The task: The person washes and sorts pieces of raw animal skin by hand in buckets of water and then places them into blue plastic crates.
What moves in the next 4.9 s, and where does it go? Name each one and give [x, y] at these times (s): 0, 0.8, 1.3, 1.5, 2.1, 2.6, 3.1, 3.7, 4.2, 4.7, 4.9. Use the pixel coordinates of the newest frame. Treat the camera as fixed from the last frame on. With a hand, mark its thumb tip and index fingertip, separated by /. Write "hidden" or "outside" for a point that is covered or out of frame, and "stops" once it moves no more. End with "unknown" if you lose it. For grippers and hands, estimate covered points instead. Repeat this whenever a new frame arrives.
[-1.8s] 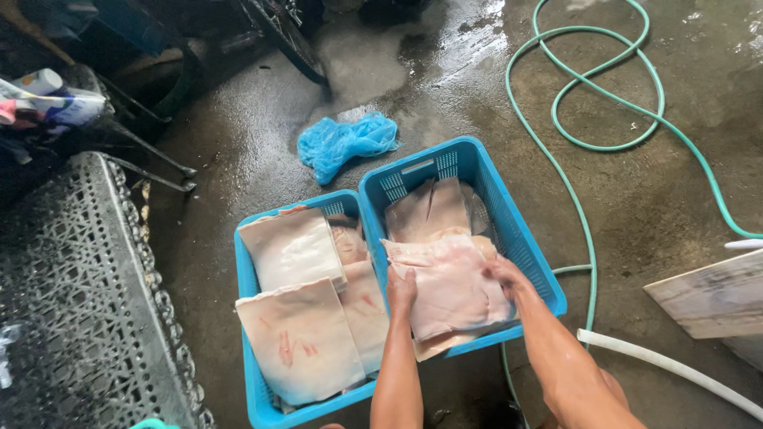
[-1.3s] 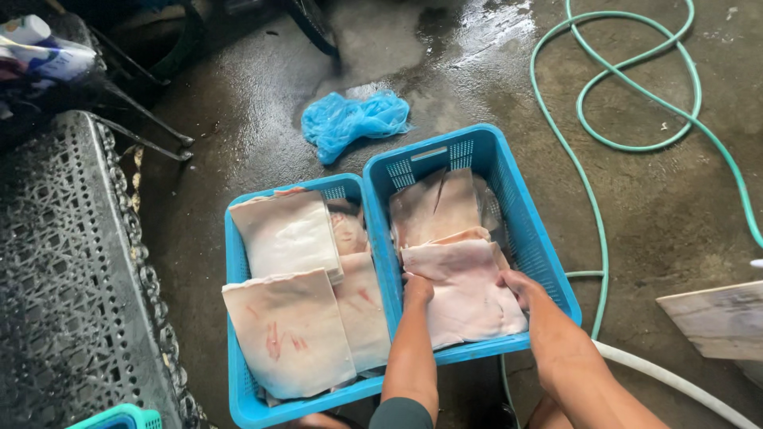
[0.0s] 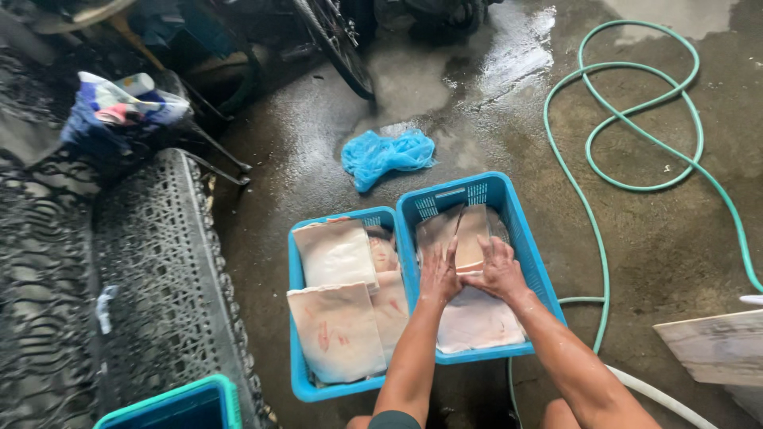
left hand: [466, 282]/[453, 237] [361, 348]/[337, 312] outside outside outside outside outside outside outside outside outside
right hand: [464, 281]/[479, 237] [372, 351]/[378, 305] outside outside outside outside outside outside outside outside outside

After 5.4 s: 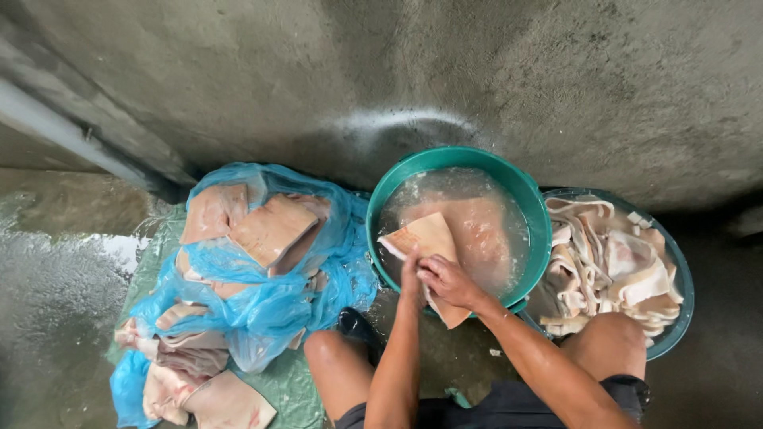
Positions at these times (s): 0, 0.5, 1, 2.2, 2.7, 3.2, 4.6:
bunch of tan raw skin sheets: [429, 248] [432, 243] [439, 248] [441, 247] [434, 236] [436, 238] [451, 236]
left hand: [417, 245]/[429, 243] [409, 248]/[393, 228] [406, 247]/[405, 238] [406, 252]/[392, 227] [406, 252]/[406, 238] [412, 251]/[407, 236] [427, 256]/[422, 245]
right hand: [428, 269]/[427, 259] [448, 230]/[460, 212] [448, 233]/[456, 221] [459, 242]/[461, 236] [454, 233]/[469, 209] [480, 233]/[489, 221] [454, 249]/[454, 235]

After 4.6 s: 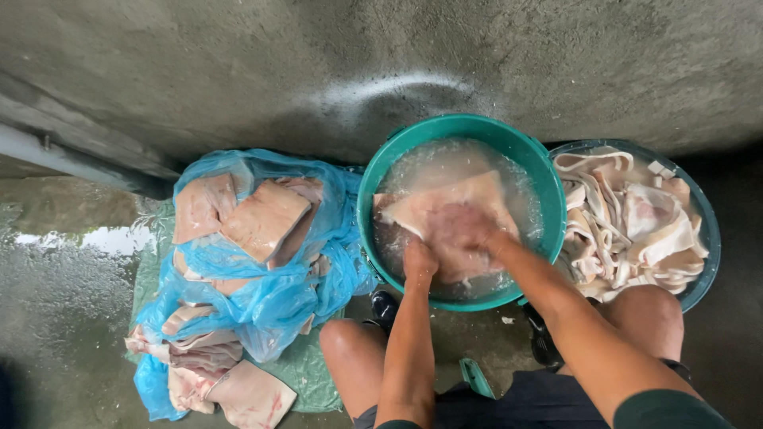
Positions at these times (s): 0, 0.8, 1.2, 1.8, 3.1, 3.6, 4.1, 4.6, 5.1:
bunch of tan raw skin sheets: [453, 220] [448, 220] [446, 223] [430, 215] [434, 223] [456, 227] [506, 189] [468, 226] [449, 226]
left hand: [430, 246]/[423, 234] [425, 242]/[413, 234] [428, 243]/[416, 242] [422, 251]/[402, 229] [429, 252]/[425, 250] [440, 259]/[427, 254] [425, 225]/[447, 218] [439, 245]/[429, 240] [429, 249]/[411, 236]
right hand: [458, 233]/[456, 217] [457, 242]/[454, 225] [459, 251]/[454, 234] [464, 208]/[483, 182] [479, 219]/[490, 215] [493, 213]/[496, 194] [534, 151]/[536, 140] [496, 223]/[501, 210] [454, 217]/[455, 192]

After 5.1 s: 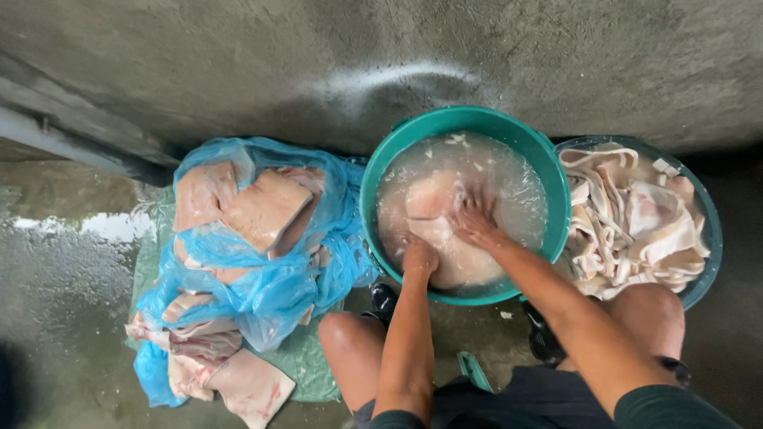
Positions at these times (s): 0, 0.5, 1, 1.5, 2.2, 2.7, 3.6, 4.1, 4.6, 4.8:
bunch of tan raw skin sheets: [448, 226] [458, 242] [457, 239] [465, 232] [445, 207] [441, 215] [430, 211] [450, 205] [437, 200] [437, 203]
left hand: [427, 249]/[410, 236] [434, 249]/[421, 243] [421, 235]/[412, 234] [433, 235]/[422, 224] [446, 244]/[420, 213] [437, 257]/[429, 241] [426, 256]/[422, 240] [423, 249]/[414, 231] [422, 247]/[410, 226] [421, 247]/[409, 226]
right hand: [453, 218]/[455, 192] [448, 224]/[449, 203] [457, 216]/[462, 198] [479, 212]/[482, 207] [460, 257]/[457, 260] [464, 230]/[479, 219] [439, 224]/[435, 228] [468, 212]/[465, 214] [442, 220]/[442, 221] [445, 220]/[442, 221]

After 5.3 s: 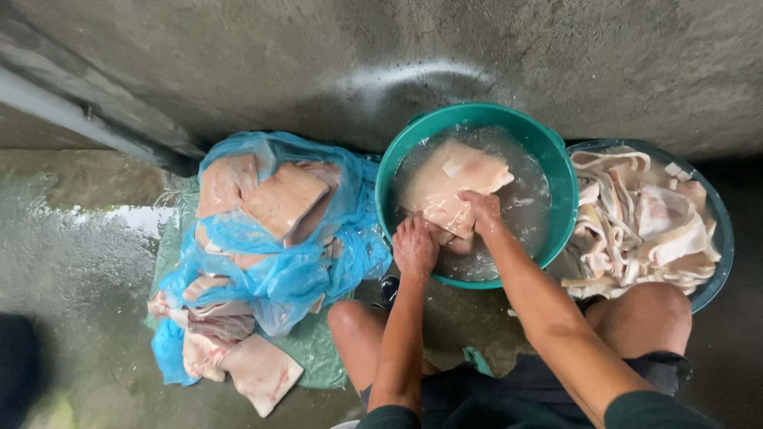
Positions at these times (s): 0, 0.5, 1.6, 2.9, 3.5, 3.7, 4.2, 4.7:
bunch of tan raw skin sheets: [455, 188] [467, 185] [486, 161] [537, 112] outside outside outside outside
left hand: [430, 233]/[419, 214] [410, 196]/[416, 201] [438, 182]/[454, 181] [480, 126]/[476, 111] outside outside outside outside
right hand: [459, 196]/[462, 194] [497, 188]/[491, 173] [487, 164]/[483, 148] [603, 118]/[628, 79] outside outside outside unknown

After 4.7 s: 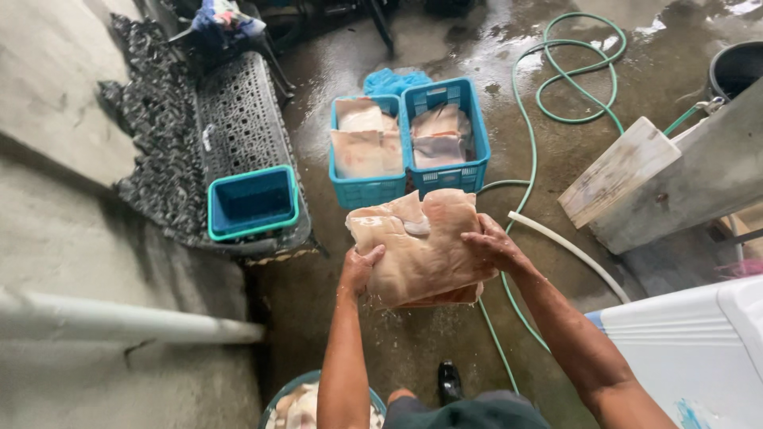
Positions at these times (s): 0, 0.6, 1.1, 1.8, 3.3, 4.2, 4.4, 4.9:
bunch of tan raw skin sheets: [420, 248] [438, 196] [440, 192] [435, 204] [441, 167] hidden hidden hidden
left hand: [383, 247]/[382, 239] [409, 187]/[410, 181] [412, 183]/[413, 185] [425, 201]/[423, 205] [403, 156]/[392, 140] [262, 328]/[229, 338] [241, 424]/outside outside
right hand: [463, 235]/[464, 219] [475, 194]/[479, 186] [471, 187]/[474, 179] [453, 197]/[467, 187] [415, 161]/[424, 143] [279, 294]/[257, 271] [252, 383]/[220, 364] outside

